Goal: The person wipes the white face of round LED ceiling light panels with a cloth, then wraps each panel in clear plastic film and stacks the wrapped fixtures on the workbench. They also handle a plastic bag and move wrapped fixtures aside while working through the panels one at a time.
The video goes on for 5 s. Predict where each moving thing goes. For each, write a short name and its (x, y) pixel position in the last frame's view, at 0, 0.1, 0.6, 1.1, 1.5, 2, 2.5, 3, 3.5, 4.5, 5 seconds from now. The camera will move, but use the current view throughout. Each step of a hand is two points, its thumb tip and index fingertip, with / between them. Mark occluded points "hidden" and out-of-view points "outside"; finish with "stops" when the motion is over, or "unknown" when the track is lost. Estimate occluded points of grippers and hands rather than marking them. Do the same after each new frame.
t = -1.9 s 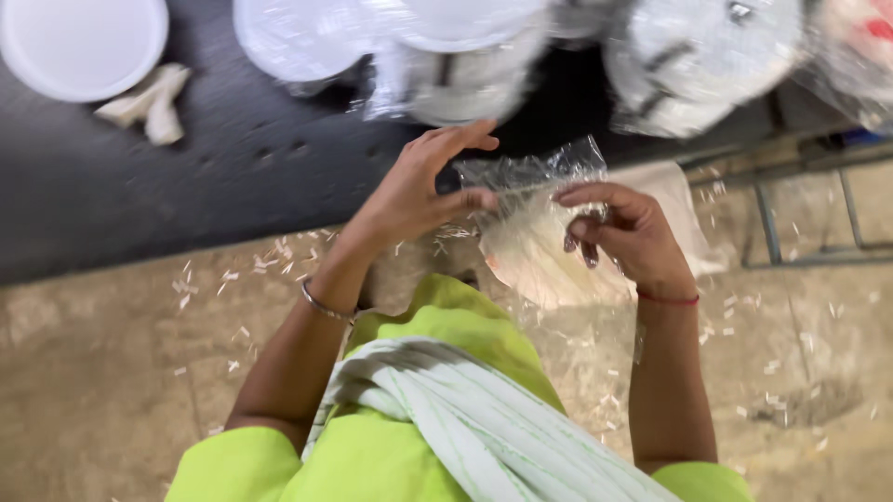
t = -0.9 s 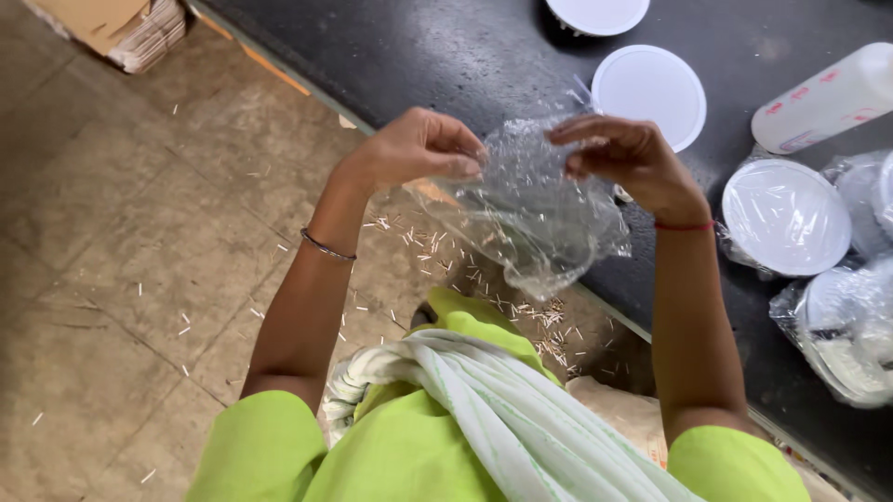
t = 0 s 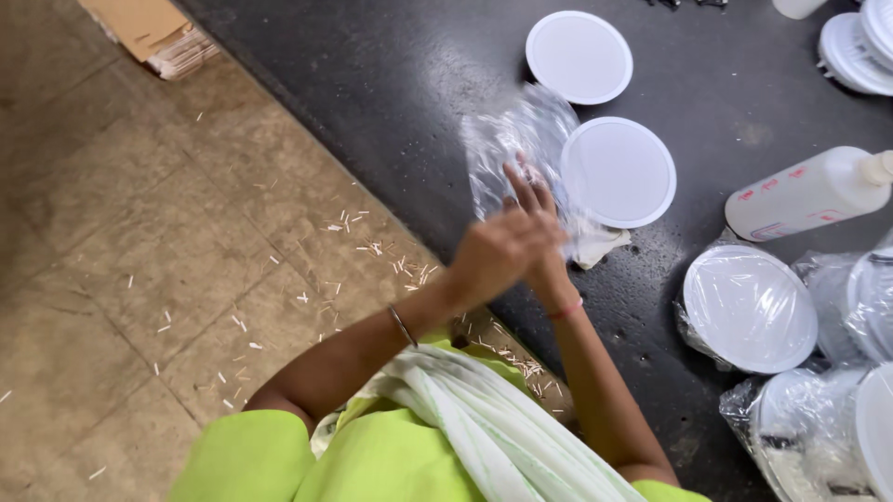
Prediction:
clear plastic bag: (516, 156) (529, 190) (506, 209) (453, 149) (470, 151) (481, 163) (470, 121) (484, 143) (460, 116) (446, 122) (438, 146)
round white LED panel: (618, 172) (618, 172) (618, 172) (618, 172) (618, 172) (618, 172) (618, 172) (618, 172) (618, 172) (664, 197) (539, 229)
left hand: (545, 241)/(563, 230) (562, 286)/(580, 276) (441, 162)/(438, 159) (391, 106)/(386, 109) (361, 84)/(364, 87) (444, 152)/(450, 119) (469, 243)/(514, 185) (476, 202)/(502, 191) (454, 192)/(482, 178) (497, 160)/(532, 138) (502, 202)/(540, 173)
right hand: (503, 207)/(506, 171) (487, 189)/(501, 149) (452, 185)/(474, 127) (446, 187)/(482, 128) (470, 199)/(502, 151) (442, 172)/(435, 123) (455, 148)/(453, 121) (427, 114)/(430, 83) (455, 201)/(472, 167) (738, 226)/(723, 224) (555, 285)/(562, 261)

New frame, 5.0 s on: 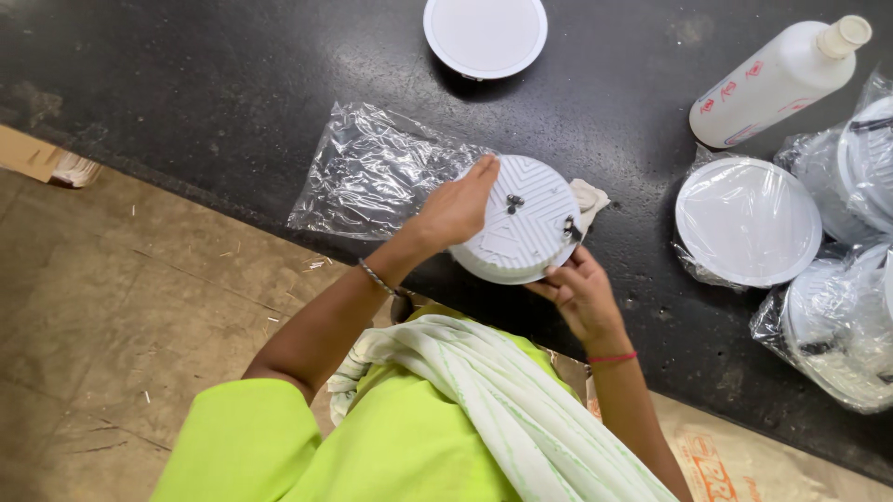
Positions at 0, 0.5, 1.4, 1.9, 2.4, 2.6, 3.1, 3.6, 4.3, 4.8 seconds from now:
clear plastic bag: (380, 174) (357, 154) (420, 165) (422, 163) (458, 134) (482, 196) (481, 229) (478, 229) (480, 235) (473, 247)
round white LED panel: (513, 219) (463, 205) (427, 171) (413, 152) (437, 140) (459, 230) (471, 254) stops
left hand: (466, 204)/(493, 158) (448, 211)/(471, 164) (460, 244)/(524, 200) (373, 194)/(406, 158) (418, 155)/(422, 116) (443, 192)/(454, 167) (470, 202)/(475, 190) (481, 187)/(481, 165) (478, 198)/(493, 171) (495, 202)/(505, 192)
right hand: (550, 268)/(548, 239) (508, 240)/(499, 224) (481, 217)/(470, 206) (445, 210)/(448, 196) (603, 192)/(600, 177) (548, 206)/(535, 194) (501, 226)/(501, 208) (500, 203)/(495, 199) (511, 224)/(499, 205) (533, 228)/(513, 215)

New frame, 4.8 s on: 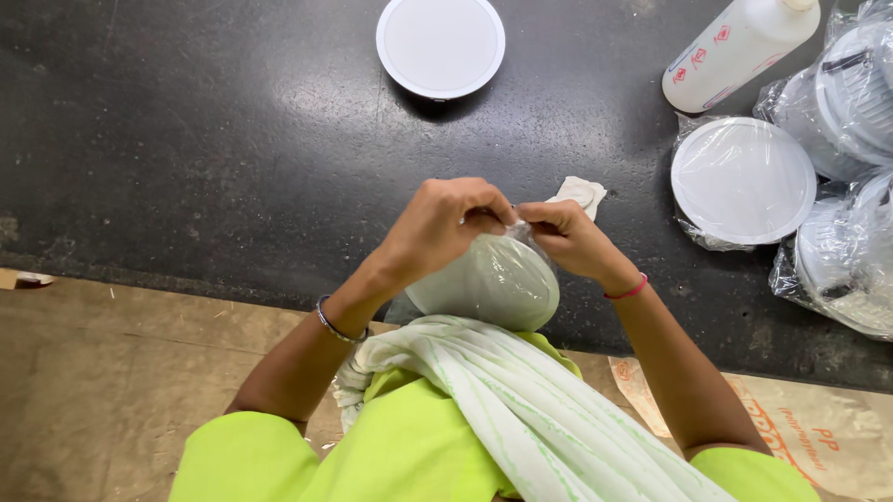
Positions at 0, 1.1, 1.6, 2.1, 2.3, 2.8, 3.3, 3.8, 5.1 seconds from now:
clear plastic bag: (486, 272) (478, 271) (492, 275) (769, 169) (751, 176) stops
round white LED panel: (483, 278) (479, 277) (497, 278) (769, 169) (751, 176) stops
round white LED panel: (440, 42) (440, 42) (440, 42) (440, 42) (440, 42) (420, 41) (472, 121) hidden hidden
white sack with orange print: (788, 432) (788, 432) (788, 432) (788, 432) (788, 432) (788, 432) (788, 432) (800, 412) (766, 498)
left hand: (501, 226)/(509, 215) (485, 228)/(486, 220) (504, 211)/(521, 174) (537, 193)/(532, 156) (497, 170)/(485, 141) (397, 68)/(362, 59) (439, 163)/(406, 140) (765, 318)/(741, 297) outside
right hand: (535, 233)/(513, 225) (516, 240)/(511, 226) (522, 246)/(520, 201) (717, 223)/(731, 202) (705, 221)/(705, 208) (708, 262)/(714, 244) (660, 353)/(655, 341) (836, 415)/(877, 403) (776, 444)/(774, 439)

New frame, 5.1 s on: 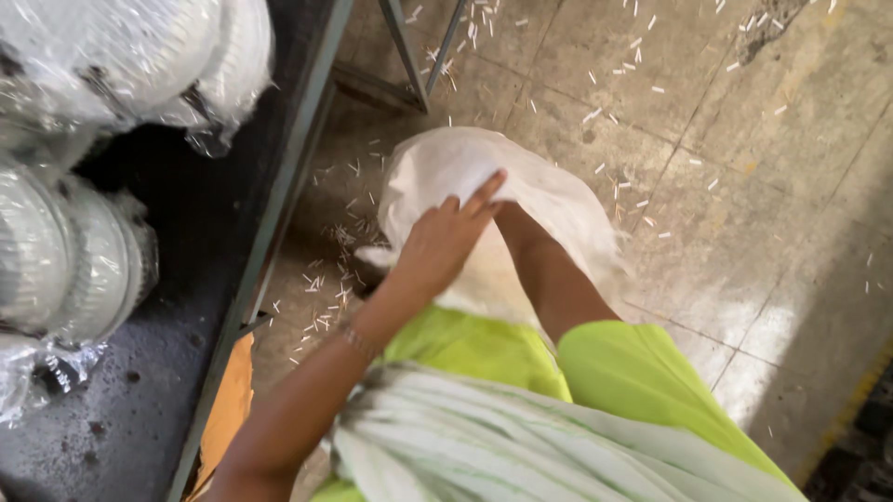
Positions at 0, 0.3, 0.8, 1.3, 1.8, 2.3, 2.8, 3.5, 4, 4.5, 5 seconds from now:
round white LED panel: hidden hidden hidden outside outside outside outside outside (52, 462) outside outside
clear plastic bag: hidden hidden hidden (316, 285) outside outside outside outside outside outside outside
white sack with orange print: (488, 223) (531, 227) (414, 172) stops
left hand: (455, 230)/(497, 200) (439, 296)/(469, 238) (348, 193)/(312, 125) (250, 342)/(218, 304) outside outside outside outside outside outside outside
right hand: (447, 186)/(452, 172) (433, 146)/(441, 129) (399, 128)/(395, 115) (330, 252)/(292, 238) outside outside outside outside outside (59, 435)/(62, 441) (59, 453)/(65, 459)

